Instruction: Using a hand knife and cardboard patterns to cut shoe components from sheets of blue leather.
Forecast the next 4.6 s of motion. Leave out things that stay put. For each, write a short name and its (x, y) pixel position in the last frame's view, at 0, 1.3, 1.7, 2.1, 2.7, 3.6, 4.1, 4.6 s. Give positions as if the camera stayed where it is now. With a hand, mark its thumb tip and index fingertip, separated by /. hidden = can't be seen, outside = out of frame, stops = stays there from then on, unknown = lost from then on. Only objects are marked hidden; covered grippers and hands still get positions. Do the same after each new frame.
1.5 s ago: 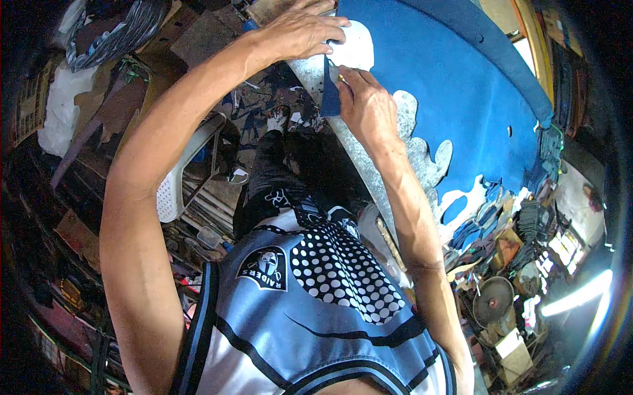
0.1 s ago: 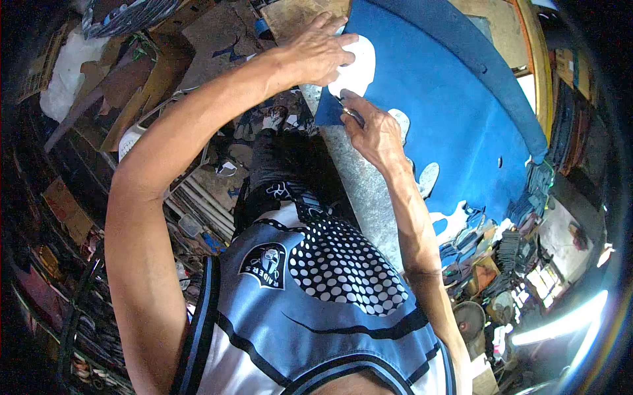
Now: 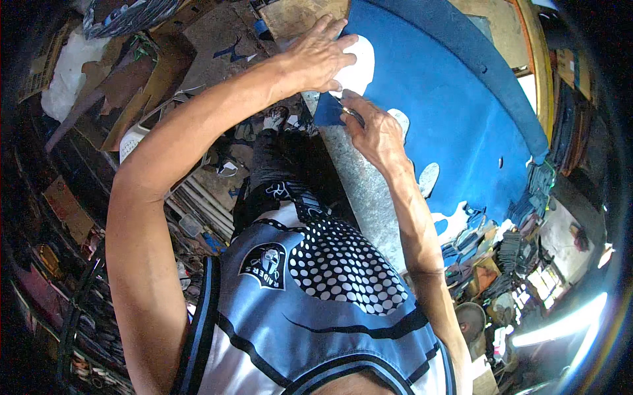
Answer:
hand knife: (348, 111) (359, 106) (360, 107) (365, 105) (365, 98) (366, 82) (372, 78) (376, 82)
left hand: (332, 84)/(344, 60) (333, 90)/(336, 62) (333, 92)/(336, 66) (336, 92)/(339, 66) (340, 93)/(342, 65) (344, 97)/(351, 73) stops
right hand: (347, 117)/(346, 104) (367, 114)/(356, 101) (372, 112)/(360, 102) (378, 112)/(365, 101) (382, 98)/(365, 93) (382, 81)/(367, 77) (388, 77)/(373, 72) (391, 85)/(378, 77)

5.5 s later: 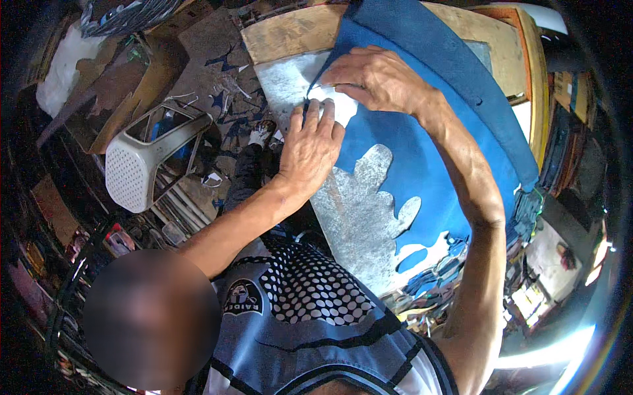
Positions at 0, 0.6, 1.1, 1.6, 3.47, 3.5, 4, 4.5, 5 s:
hand knife: hidden hidden (313, 88) (323, 77) (360, 63) (361, 63) (358, 67) (367, 73) (367, 76)
white cardboard pattern: (333, 106) (335, 106) (336, 105) (338, 99) (341, 95) (341, 94) (336, 89) stops
left hand: (330, 137)/(329, 124) (330, 137)/(329, 124) (329, 134)/(328, 122) (330, 131)/(331, 117) (328, 124)/(332, 107) (328, 123)/(332, 106) (326, 114)/(335, 98) stops
right hand: (344, 90)/(329, 79) (338, 88)/(321, 81) (337, 83)/(320, 78) (347, 70)/(327, 67) (368, 67)/(355, 57) (369, 68)/(357, 57) (366, 73)/(358, 61) (371, 81)/(362, 67) (373, 82)/(366, 67)

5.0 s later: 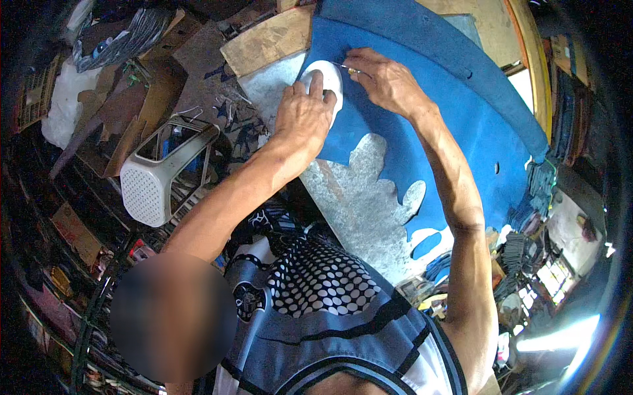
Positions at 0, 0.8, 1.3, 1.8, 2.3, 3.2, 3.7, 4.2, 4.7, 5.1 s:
hand knife: (349, 69) (354, 88) (345, 118) (344, 132) (381, 168) (342, 167) (337, 171) (428, 256) (434, 244) (401, 156)
white cardboard pattern: (323, 87) (324, 88) (318, 88) (319, 89) (335, 87) (335, 87) (335, 87) (335, 87) (335, 87) (343, 87)
oval blue leather piece: hidden hidden hidden hidden hidden (309, 59) (344, 133) (424, 233) (443, 259) (443, 259)
left hand: (315, 111)/(323, 94) (316, 114)/(323, 95) (314, 117)/(327, 92) (315, 119)/(326, 92) (309, 117)/(313, 91) (290, 54)/(286, 50) (311, 135)/(315, 130) (322, 155)/(323, 149) (322, 136)/(319, 127) (352, 106)/(358, 89)
right hand: (355, 74)/(347, 61) (354, 93)/(352, 80) (346, 124)/(348, 113) (344, 135)/(348, 124) (388, 154)/(383, 148) (356, 147)/(350, 148) (351, 151)/(345, 144) (437, 240)/(438, 238) (435, 233)/(433, 234) (404, 166)/(407, 155)

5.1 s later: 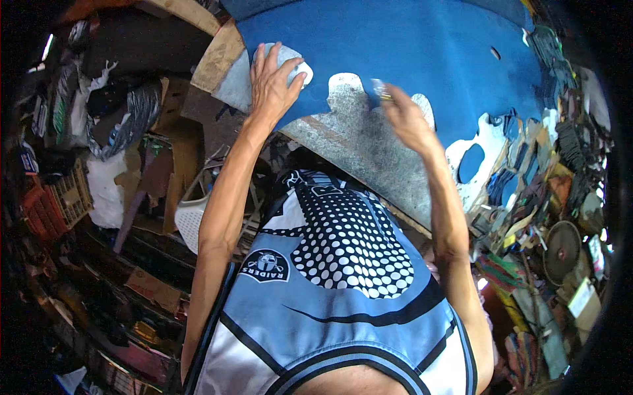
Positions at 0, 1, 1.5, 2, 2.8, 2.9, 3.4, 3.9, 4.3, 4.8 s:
hand knife: (383, 94) (313, 73) (311, 74) (355, 106) (361, 140) (375, 151) (479, 188) (484, 203) (487, 203) (485, 208)
white cardboard pattern: (289, 65) (261, 29) (261, 29) (261, 29) (261, 29) (261, 29) (261, 29) (256, 19) (207, 19) (421, 164)
left hand: (303, 76)/(297, 60) (298, 70)/(299, 56) (296, 68)/(298, 57) (300, 70)/(300, 56) (253, 195)/(251, 177) (254, 193)/(254, 177) (258, 181)/(258, 172) (271, 21)/(237, 7) (213, 4)/outside (452, 136)/(457, 122)
right hand: (390, 101)/(390, 88) (318, 80)/(314, 69) (315, 78)/(309, 67) (358, 111)/(354, 100) (369, 143)/(366, 136) (379, 149)/(374, 142) (476, 196)/(482, 190) (482, 197)/(487, 193) (485, 207)/(493, 207) (450, 178)/(451, 166)

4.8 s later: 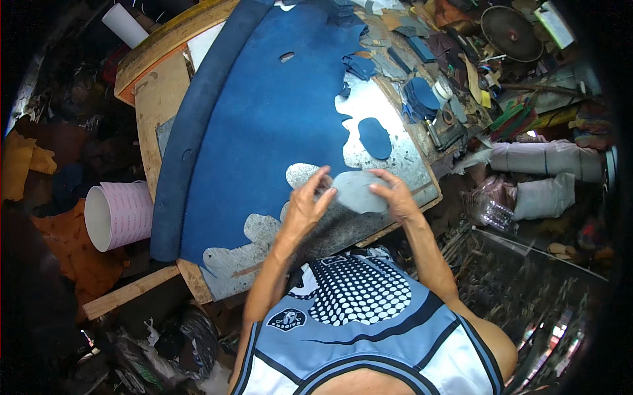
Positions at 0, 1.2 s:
white cardboard pattern: (360, 192) (390, 169)
left hand: (323, 184)/(316, 168) (203, 171)/(200, 167)
right hand: (371, 187)/(367, 173) (394, 175)/(404, 161)

